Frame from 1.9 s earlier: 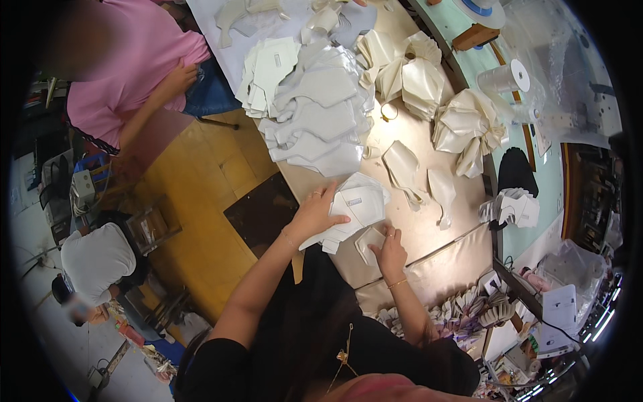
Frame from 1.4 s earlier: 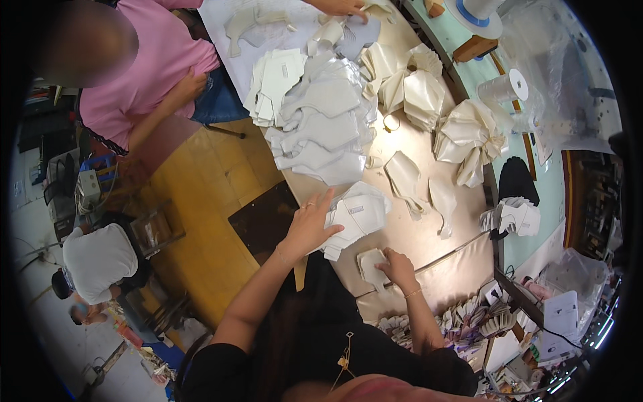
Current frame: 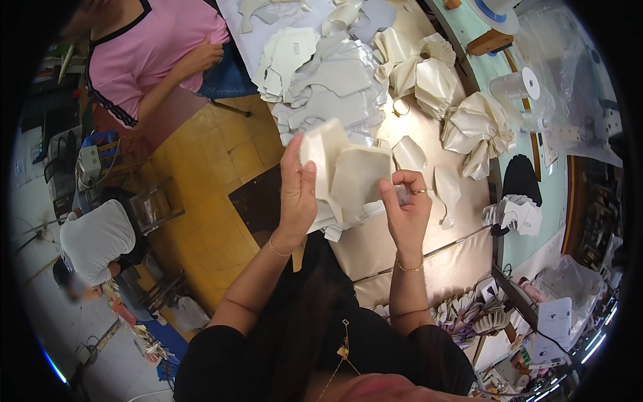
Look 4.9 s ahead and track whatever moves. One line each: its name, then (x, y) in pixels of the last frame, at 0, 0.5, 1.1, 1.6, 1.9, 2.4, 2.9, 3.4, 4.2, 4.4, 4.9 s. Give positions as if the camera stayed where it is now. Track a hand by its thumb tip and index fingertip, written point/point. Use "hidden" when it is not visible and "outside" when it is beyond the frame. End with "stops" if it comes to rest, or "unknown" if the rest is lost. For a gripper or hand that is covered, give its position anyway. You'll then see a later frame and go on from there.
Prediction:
stack of cream satin pieces: (344, 173) (343, 155) (345, 160) (350, 179) (347, 173) (341, 183) (319, 182) (349, 195) (359, 180) (360, 180) (361, 197)
cream satin piece: hidden hidden hidden hidden hidden (423, 179) (476, 183) (445, 183) (454, 189) stops
left hand: (313, 164)/(308, 136) (339, 180)/(343, 159) (351, 190)/(349, 164) (346, 181)/(343, 166) (345, 179)/(344, 177) (323, 179)/(317, 180) (305, 177)/(298, 177) (340, 191)/(337, 189) (360, 204)/(365, 180) (361, 202)/(367, 180) (360, 212)/(362, 201)
right hand: (379, 184)/(388, 179) (352, 186)/(361, 168) (358, 178)/(366, 170) (360, 177)/(361, 178) (350, 179)/(362, 172) (431, 174)/(433, 177) (478, 181)/(485, 181) (436, 184)/(445, 184) (371, 198)/(374, 195) (368, 200)/(374, 197) (369, 212)/(371, 212)

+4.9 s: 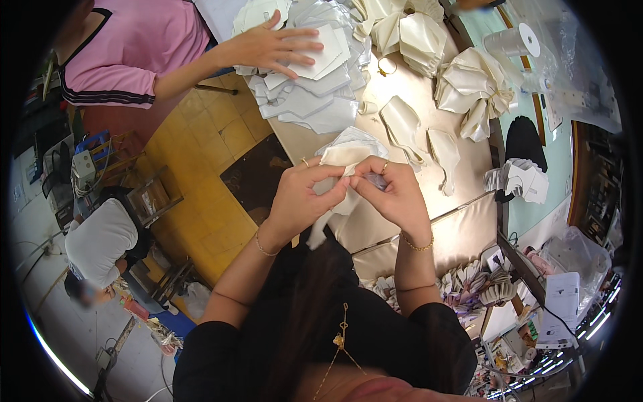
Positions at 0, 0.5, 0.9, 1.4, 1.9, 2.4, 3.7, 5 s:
stack of cream satin pieces: (345, 166) (344, 163) (313, 146) (296, 139) (337, 163) (343, 152) (349, 162) (341, 150)
clear plastic backing film: hidden hidden (403, 175) (410, 163) hidden hidden hidden (409, 138)
left hand: (344, 182)/(346, 170) (341, 179)/(343, 173) (271, 141)/(283, 138) (261, 140)/(275, 135) (320, 161)/(308, 130) (334, 165)/(331, 137) (344, 179)/(344, 166) (329, 157)/(324, 138)
right hand: (354, 181)/(357, 181) (352, 175)/(363, 180) (438, 168)/(442, 180) (373, 181)/(390, 151) (411, 132)/(413, 139) (414, 163)/(426, 153) (368, 192)/(377, 172) (387, 134)/(388, 125)

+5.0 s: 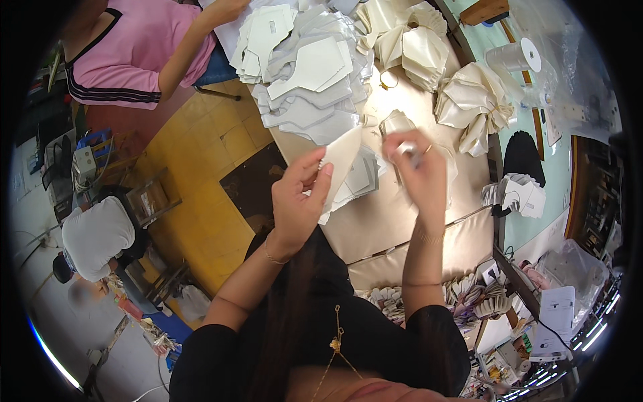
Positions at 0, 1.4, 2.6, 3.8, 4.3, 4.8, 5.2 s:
stack of cream satin pieces: (340, 163) (361, 162) (312, 144) (438, 164) stops
clear plastic backing film: (407, 153) (392, 202) (430, 177) hidden hidden (328, 239) (299, 287)
left hand: (327, 169)/(324, 150) (349, 191)/(355, 171) (269, 155)/(279, 146) (376, 217)/(372, 188) (382, 229)/(379, 193) (321, 221)/(346, 223) (252, 259)/(272, 268)
right hand: (386, 148)/(387, 139) (362, 187)/(363, 180) (450, 171)/(454, 184) (445, 171)/(450, 175) (469, 186)/(470, 189) (314, 237)/(333, 222) (309, 287)/(307, 281)

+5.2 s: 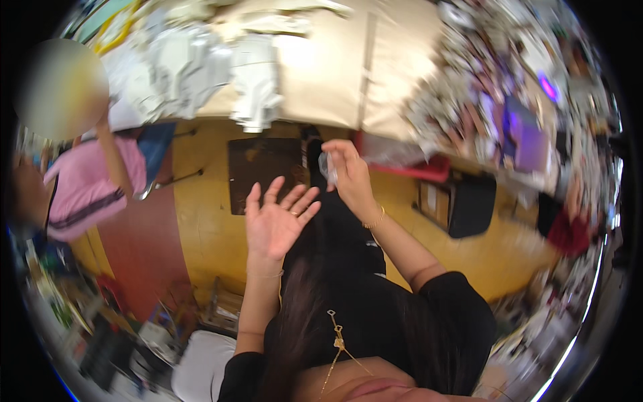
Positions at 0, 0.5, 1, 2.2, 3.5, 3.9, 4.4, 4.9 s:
banded bundle of white cut pieces: (255, 80) (255, 80) (255, 80) (255, 80) (228, 111) (228, 107) (238, 101) (247, 99)
clear plastic backing film: (328, 167) (395, 156) hidden hidden hidden hidden hidden hidden
left hand: (255, 184)/(284, 177) (321, 201)/(330, 195) (345, 200)/(346, 190) (238, 189)/(237, 174) (209, 121)/(229, 107) (205, 125)/(228, 109) (219, 118)/(242, 108) (223, 111)/(251, 96)
right hand: (335, 155)/(325, 152) (416, 144)/(407, 142) (395, 147)/(399, 146) (278, 96)/(293, 91) (240, 63)/(239, 63) outside outside outside

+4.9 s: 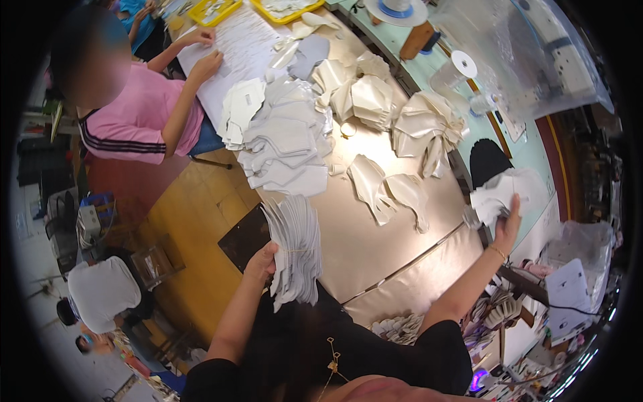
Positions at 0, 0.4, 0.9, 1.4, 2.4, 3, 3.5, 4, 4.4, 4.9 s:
banded bundle of white cut pieces: (294, 249) (269, 240) hidden hidden hidden hidden (231, 224) (236, 231) (259, 161) (319, 51)
banded bundle of white cut pieces: (502, 199) (364, 218) hidden hidden hidden (298, 169) (339, 16) (342, 22) (324, 12) (324, 12)
small bunch of cream satin pieces: (315, 22) (315, 22) (315, 22) (313, 24) (303, 24) stops
left hand: (272, 242)/(302, 230) (275, 212)/(302, 219) unknown
right hand: (514, 196)/(511, 191) (374, 221)/(374, 199) (336, 84)/(332, 68) (327, 19)/(328, 17) (329, 38)/(331, 45) (305, 178)/(303, 172) (338, 8)/(336, 13) (344, 14)/(360, 8) (290, 157)/(288, 118) (348, 53)/(337, 55)

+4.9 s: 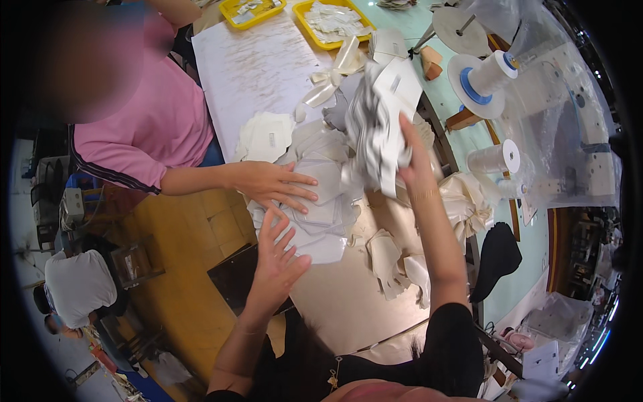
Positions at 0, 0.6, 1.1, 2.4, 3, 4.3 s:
banded bundle of white cut pieces: (384, 121) (417, 85) (423, 85) stops
left hand: (304, 256)/(268, 212) (265, 271)/(243, 243) (274, 278)/(252, 248) (280, 333)/(274, 303) (281, 339)/(274, 311) (291, 332)/(278, 309)
right hand: (404, 120)/(387, 115) (440, 83)/(435, 82) (438, 104)/(441, 106) (335, 311)/(335, 291) (356, 243)/(360, 217) (366, 60)/(357, 43)

